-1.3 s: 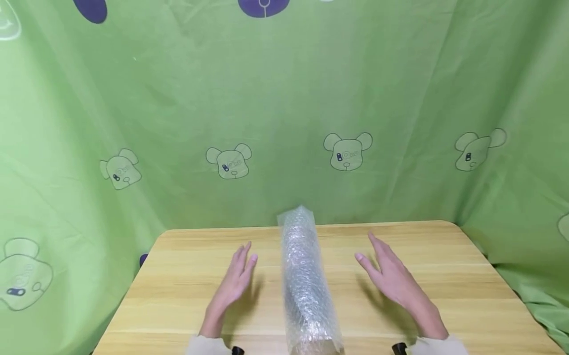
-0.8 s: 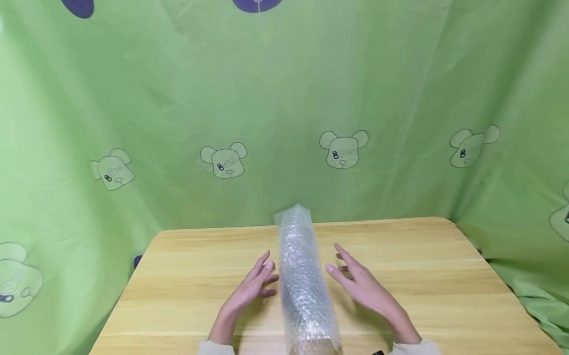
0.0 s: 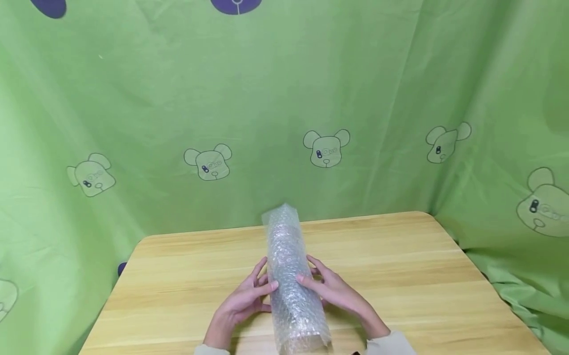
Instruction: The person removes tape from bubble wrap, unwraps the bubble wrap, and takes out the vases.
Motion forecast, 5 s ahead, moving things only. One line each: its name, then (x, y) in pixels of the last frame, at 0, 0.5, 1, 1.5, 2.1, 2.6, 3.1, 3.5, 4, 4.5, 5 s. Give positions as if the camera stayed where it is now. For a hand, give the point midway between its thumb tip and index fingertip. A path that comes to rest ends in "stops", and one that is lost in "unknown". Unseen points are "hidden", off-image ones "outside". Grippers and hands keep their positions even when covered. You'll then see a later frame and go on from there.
clear bubble wrap sheet: (293, 280) (294, 280) (296, 281) (298, 282) (302, 281) (303, 282) (303, 283) (303, 281) (302, 281) (304, 281) (311, 280)
left hand: (286, 268) (293, 269) (294, 273) (297, 273) (302, 267) stops
right hand: (317, 263) (319, 265) (323, 274) (327, 270) (307, 254) (301, 263) (301, 266) (302, 266) (301, 262) (311, 253) (337, 248)

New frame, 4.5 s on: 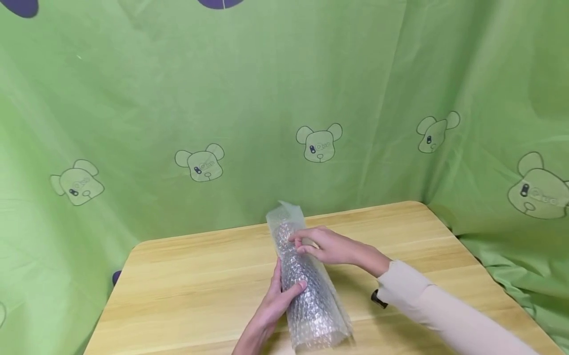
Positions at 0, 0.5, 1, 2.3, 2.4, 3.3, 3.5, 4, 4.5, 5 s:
clear bubble wrap sheet: (305, 277) (311, 276) (315, 276) (316, 275) (316, 276) (316, 275) (314, 275) (304, 278) (293, 281) (282, 285)
left hand: (305, 265) (303, 264) (303, 266) (325, 255) (329, 256) (321, 260) (314, 257) (272, 256) (243, 274) (207, 284)
right hand: (310, 249) (335, 242) (352, 251) (354, 263) stops

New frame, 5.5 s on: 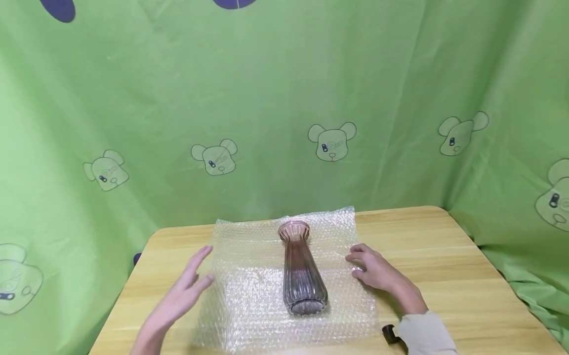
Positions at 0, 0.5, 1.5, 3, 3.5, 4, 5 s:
clear bubble wrap sheet: (286, 281) (286, 281) (286, 281) (286, 281) (286, 281) (282, 281) (295, 289)
ribbed tinted glass vase: (301, 269) (301, 269) (301, 269) (301, 269) (301, 269) (301, 269) (288, 235)
left hand: (229, 257) (279, 261) (275, 276) (295, 251) (309, 247) (310, 249) (301, 219)
right hand: (362, 264) (361, 263) (363, 266) (338, 258) (338, 270) (338, 271) (350, 287)

